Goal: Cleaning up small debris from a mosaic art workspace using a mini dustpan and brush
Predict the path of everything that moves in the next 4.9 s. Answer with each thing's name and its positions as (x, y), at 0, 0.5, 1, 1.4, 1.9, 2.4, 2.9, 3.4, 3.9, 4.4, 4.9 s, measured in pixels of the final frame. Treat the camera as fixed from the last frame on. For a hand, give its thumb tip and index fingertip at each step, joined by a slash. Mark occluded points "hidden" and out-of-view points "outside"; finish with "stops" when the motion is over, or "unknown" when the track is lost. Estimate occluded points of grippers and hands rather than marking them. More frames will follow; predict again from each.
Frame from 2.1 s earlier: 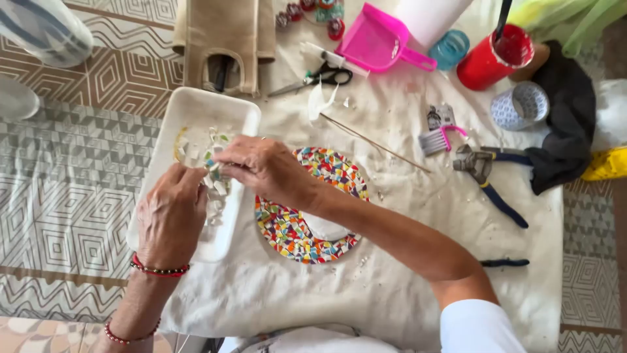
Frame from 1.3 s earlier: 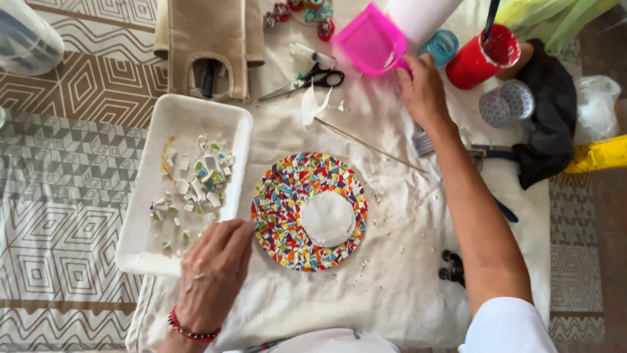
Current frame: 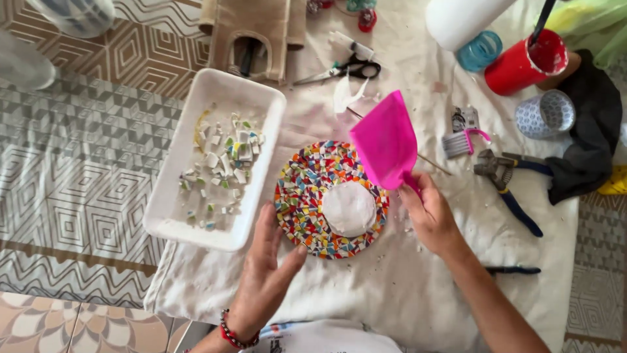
pink mini dustpan: (386, 142) (407, 141) (440, 137) (420, 144) (418, 130) (319, 185) (332, 219) (339, 218) (339, 218) (336, 215) (371, 175)
round colorful mosaic plate: (331, 200) (340, 210) (287, 30) outside (257, 7) stops
white paper scrap: (347, 94) (347, 94) (347, 94) (347, 94) (347, 94) (347, 94) (362, 67) (327, 73) (272, 108) (220, 141) (220, 141)
thin wooden skewer: (419, 156) (419, 156) (419, 156) (419, 156) (419, 156) (419, 156) (419, 156) (419, 156) (387, 140) (472, 57) (453, 87)
left hand: (302, 250)/(270, 205) (317, 208)/(315, 201) (237, 17)/outside outside (324, 152)/(338, 152) (330, 233)/(330, 256) (330, 276)/(318, 283) (301, 212)/(293, 200) (234, 148)/(240, 119) (328, 273)/(308, 230) (347, 209)/(350, 194)
right hand: (403, 186)/(399, 176) (412, 188)/(401, 176) (441, 185)/(431, 169) (431, 189)/(419, 178) (411, 192)/(413, 176) (431, 150)/(429, 159) (356, 72)/(358, 60) (338, 63)/(341, 50) (365, 138)/(360, 134) (462, 80)/(459, 80) (457, 147)/(486, 139)

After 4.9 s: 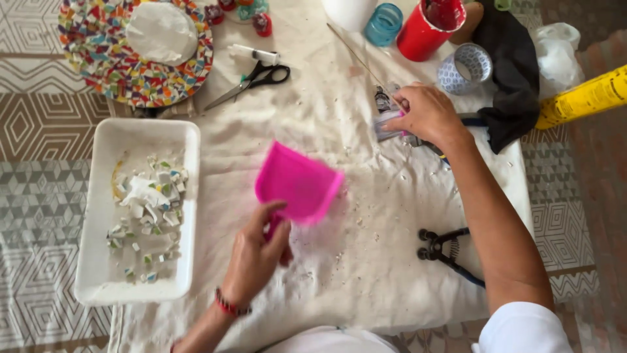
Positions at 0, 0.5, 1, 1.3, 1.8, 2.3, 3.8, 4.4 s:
pink mini dustpan: (296, 186) (302, 162) (294, 146) (301, 150) (299, 150) (298, 151) (299, 151) (303, 158)
small pink-handled brush: (395, 123) (418, 93) (325, 62) (324, 61) (321, 44) (320, 42) (309, 73) (295, 96)
left hand: (285, 224)/(288, 207) (298, 194)/(294, 179) (294, 179)/(291, 163) (299, 183)/(297, 169) (295, 182)/(294, 166) (294, 183)/(292, 166) (297, 182)/(291, 165) (301, 190)/(296, 177)
right hand: (386, 128)/(409, 114) (414, 105)/(417, 89) (341, 64)/(326, 54) (322, 66)/(320, 60) (329, 36)/(327, 41) (316, 53)/(320, 43) (313, 84)/(313, 77) (300, 111)/(300, 107)

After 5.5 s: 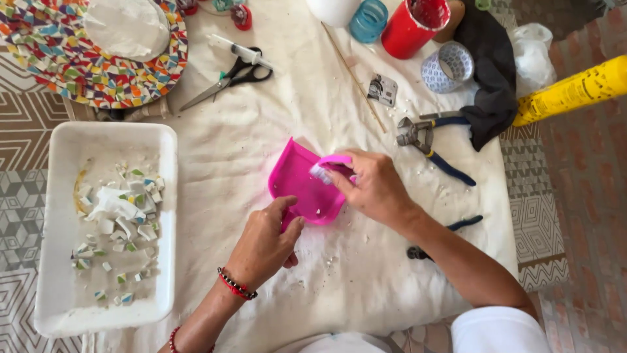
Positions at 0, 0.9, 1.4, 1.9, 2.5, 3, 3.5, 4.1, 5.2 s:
pink mini dustpan: (306, 185) (299, 195) (301, 196) (300, 196) (300, 197) (273, 212) (297, 245) (303, 249) (299, 258)
small pink-handled brush: (330, 165) (385, 125) (357, 146) (349, 154) (363, 138) (337, 81) (356, 132) (339, 205) (346, 245)
left hand: (301, 221)/(297, 204) (288, 233)/(288, 215) (288, 235)/(286, 211) (288, 235)/(285, 211) (288, 235)/(283, 209) (269, 256)/(266, 228) (285, 288)/(287, 261) (288, 288)/(290, 258) (270, 291)/(283, 267)
right hand: (324, 171)/(323, 163) (373, 136)/(374, 128) (327, 162)/(327, 148) (336, 149)/(341, 151) (341, 146)/(341, 141) (312, 70)/(319, 71) (342, 123)/(346, 128) (335, 206)/(329, 205) (349, 243)/(335, 237)

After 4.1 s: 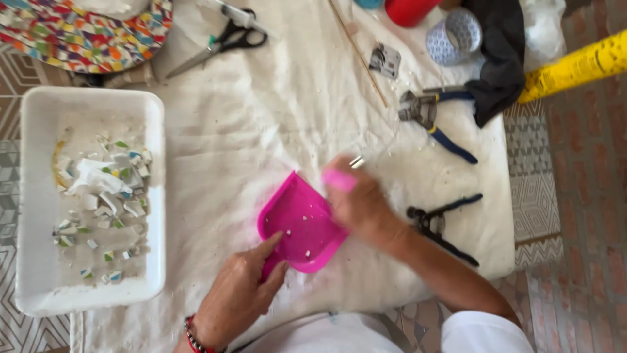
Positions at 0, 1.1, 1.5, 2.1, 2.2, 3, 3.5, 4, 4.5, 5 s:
pink mini dustpan: (301, 226) (297, 235) (302, 235) (302, 238) (302, 237) (302, 237) (300, 237) (298, 236) (294, 238) (112, 218)
small pink-handled brush: (339, 180) (345, 222) (426, 164) (398, 203) (358, 220) (389, 191) (349, 218) (339, 232) (326, 233) (324, 186)
left hand: (286, 265)/(287, 235) (267, 268)/(280, 244) (272, 269)/(285, 244) (266, 268)/(283, 248) (267, 270)/(283, 247) (270, 269)/(284, 251) (271, 272)/(285, 248) (267, 270)/(284, 247) (265, 271)/(285, 248) (104, 292)/(87, 234)
right hand: (334, 182)/(328, 180) (348, 220)/(334, 213) (420, 166)/(414, 162) (399, 203)/(394, 196) (358, 217)/(350, 210) (387, 183)/(375, 191) (334, 213)/(328, 213) (324, 228)/(322, 221) (317, 227)/(313, 221) (305, 190)/(297, 174)

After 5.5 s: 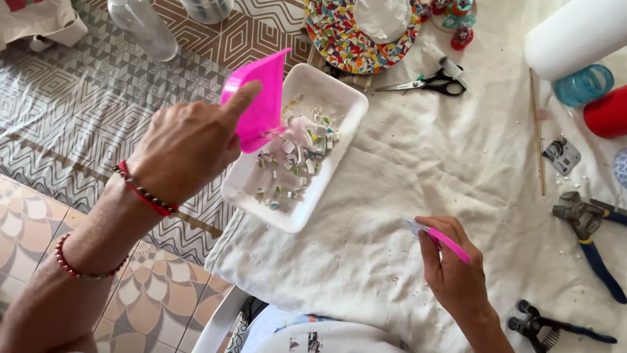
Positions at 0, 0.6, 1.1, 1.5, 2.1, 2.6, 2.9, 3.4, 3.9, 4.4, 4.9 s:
pink mini dustpan: (257, 101) (396, 157) (465, 224) stops
small pink-handled brush: (438, 238) (509, 214) (584, 209) (603, 228) outside outside outside outside outside (572, 324) (589, 57)
thin wooden skewer: (537, 131) (537, 131) (537, 131) (545, 157) (581, 223) (614, 286) outside (559, 303) (530, 322) (528, 290) (561, 25)
blue and yellow handled tile nippers: (591, 222) (591, 222) (591, 222) (591, 222) (591, 222) (591, 222) (591, 222) (591, 222) (603, 280) (538, 203) (492, 80)
black wheeled glass nippers: (538, 328) (538, 328) (538, 328) (538, 328) (538, 328) (538, 328) (538, 328) (538, 328) (552, 325) (557, 293) (548, 76)
flat metal file: (608, 207) (608, 207) (608, 207) (608, 207) (623, 207) hidden hidden hidden hidden hidden (488, 57)
left hand: (228, 133)/(251, 84) (343, 207)/(359, 147) (449, 178)/(449, 174) (555, 137)/(548, 141) (578, 188)/(584, 197) (619, 219)/(624, 221) (609, 203)/(606, 210) outside (576, 296)/(608, 282) (548, 225)/(539, 201) (490, 66)/(481, 82)
right hand: (425, 233)/(419, 221) (499, 214)/(496, 224) (568, 227)/(580, 188) (580, 236)/(592, 207) outside outside outside (557, 340)/outside (543, 346)/(563, 352) (536, 301)/(556, 310) (541, 64)/(548, 88)

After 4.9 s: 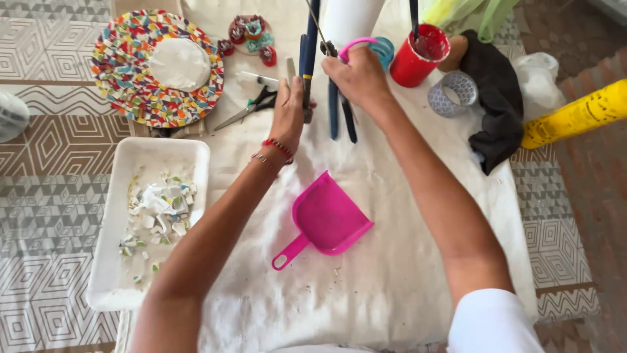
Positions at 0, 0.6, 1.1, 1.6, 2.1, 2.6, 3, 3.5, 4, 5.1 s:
pink mini dustpan: (329, 217) (329, 217) (329, 217) (329, 217) (329, 217) (329, 217) (329, 217) (358, 210) (384, 158) (378, 171)
small pink-handled brush: (353, 47) (326, 34) (387, 101) (459, 121) (453, 141) (410, 116) (338, 88) (420, 82) (398, 77) (404, 94)
thin wooden skewer: (319, 31) (298, 36) (356, 99) (417, 131) (417, 133) (370, 118) (313, 63) (312, 83) stops
black wheeled glass nippers: (336, 71) (320, 68) (317, 61) stops
small printed plastic card: (391, 114) (391, 114) (391, 114) (391, 114) (385, 112) (348, 106) (313, 100) (261, 92) stops
left hand: (296, 77)/(300, 91) (309, 78)/(302, 91) (311, 160)/(298, 165) (352, 234)/(337, 185) (384, 124)/(396, 116) (326, 63)/(328, 49) (275, 65)/(259, 31) (326, 245)/(322, 231) (377, 197)/(373, 200) (362, 207)/(368, 209)
right hand: (327, 63)/(340, 80) (309, 56)/(321, 62) (375, 92)/(374, 98) (447, 117)/(447, 129) (442, 146)/(448, 146) (392, 134)/(391, 129) (313, 103)/(318, 93) (417, 82)/(412, 77) (386, 84)/(388, 78) (400, 100)/(397, 96)

